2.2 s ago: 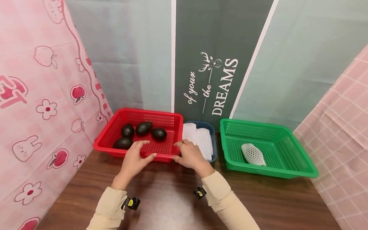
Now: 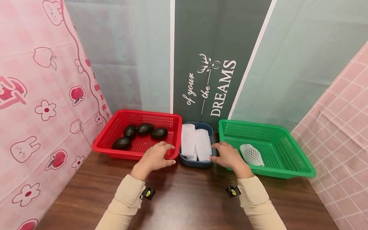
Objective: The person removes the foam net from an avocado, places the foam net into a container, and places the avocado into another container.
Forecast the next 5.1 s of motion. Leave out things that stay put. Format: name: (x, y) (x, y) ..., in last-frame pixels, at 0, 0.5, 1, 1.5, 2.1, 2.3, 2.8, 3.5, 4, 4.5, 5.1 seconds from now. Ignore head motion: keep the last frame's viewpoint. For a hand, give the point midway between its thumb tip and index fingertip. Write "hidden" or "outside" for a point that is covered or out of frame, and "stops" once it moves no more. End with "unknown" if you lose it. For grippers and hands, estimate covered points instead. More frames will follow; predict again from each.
white foam net: (251, 155) (251, 155) (251, 155) (251, 155) (251, 155) (251, 155) (245, 150) stops
left hand: (177, 157) (181, 157) (187, 159) (191, 160) (196, 162) (197, 163) (201, 166) (204, 174) (207, 178) (204, 184) (203, 181)
right hand: (215, 153) (222, 154) (229, 153) (235, 153) (241, 154) (243, 154) (247, 153) (249, 155) (248, 156) (250, 157) (250, 154)

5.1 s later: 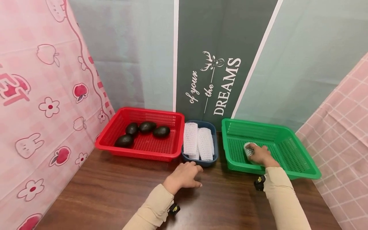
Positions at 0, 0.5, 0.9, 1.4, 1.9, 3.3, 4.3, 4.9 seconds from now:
dark green avocado: (252, 151) (251, 147) (251, 146) (246, 145) (238, 146) (218, 156) (200, 166) (193, 171)
white foam net: (250, 151) (250, 147) (249, 146) (244, 144) (237, 144) (216, 155) (199, 165) (192, 170)
left hand: (205, 180) (204, 173) (203, 173) (198, 171) (190, 170) (174, 173) (167, 174) (166, 174)
right hand: (254, 154) (251, 148) (251, 147) (247, 148) (240, 150) (219, 159) (205, 174) (198, 179)

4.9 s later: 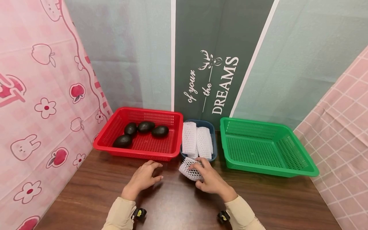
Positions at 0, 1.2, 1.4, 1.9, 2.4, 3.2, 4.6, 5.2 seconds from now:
left hand: (165, 174) (169, 177) (172, 177) (176, 173) (180, 171) (186, 172) (190, 175) (188, 175)
right hand: (198, 178) (202, 177) (203, 176) (209, 175) (211, 174) (211, 174) (212, 176) (213, 178)

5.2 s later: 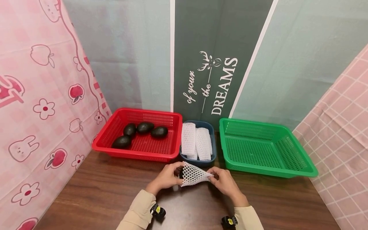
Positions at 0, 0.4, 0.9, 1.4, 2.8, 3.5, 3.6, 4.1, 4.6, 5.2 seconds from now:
dark green avocado: (190, 174) (187, 172) (186, 173) (186, 173) (185, 175) (181, 177) (179, 176) (171, 177) (169, 177) (163, 175)
white foam net: (194, 174) (195, 173) (195, 174) (196, 175) (194, 176) (198, 177) (199, 176) (204, 177) (204, 174) (206, 158)
left hand: (187, 176) (186, 175) (185, 177) (186, 176) (188, 177) (183, 179) (181, 179) (172, 180) (170, 179) (163, 178)
right hand: (212, 178) (215, 178) (215, 179) (212, 175) (205, 179) (211, 178) (212, 178) (218, 179) (218, 176) (217, 158)

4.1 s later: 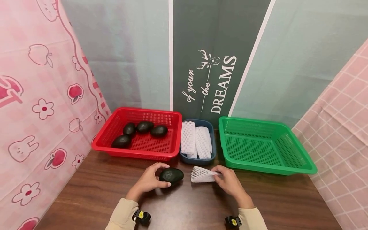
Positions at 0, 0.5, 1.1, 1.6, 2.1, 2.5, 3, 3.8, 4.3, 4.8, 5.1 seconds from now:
dark green avocado: (171, 176) (169, 175) (163, 174) (156, 173) (151, 173) (151, 172) (151, 172) (150, 171) (149, 166) (150, 157) (148, 150)
white foam net: (204, 175) (203, 172) (206, 156) (201, 140) (201, 134) (202, 134) (207, 135) (211, 136) stops
left hand: (173, 178) (170, 178) (163, 176) (158, 175) (152, 175) (151, 174) (151, 174) (150, 173) (149, 169) (150, 158) (149, 151)
right hand: (217, 177) (218, 174) (217, 156) (213, 140) (213, 135) (215, 134) (217, 134) (224, 134) (224, 135) (210, 139) (203, 140)

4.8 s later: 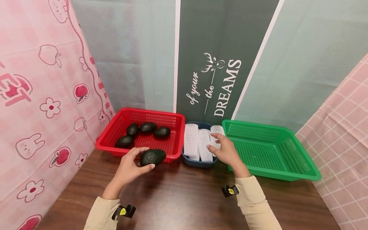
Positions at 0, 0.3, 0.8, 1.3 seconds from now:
dark green avocado: (153, 158) (151, 151) (152, 145) (153, 146)
left hand: (153, 159) (152, 152) (153, 146) (151, 141)
right hand: (213, 141) (206, 143) (192, 145) (186, 147)

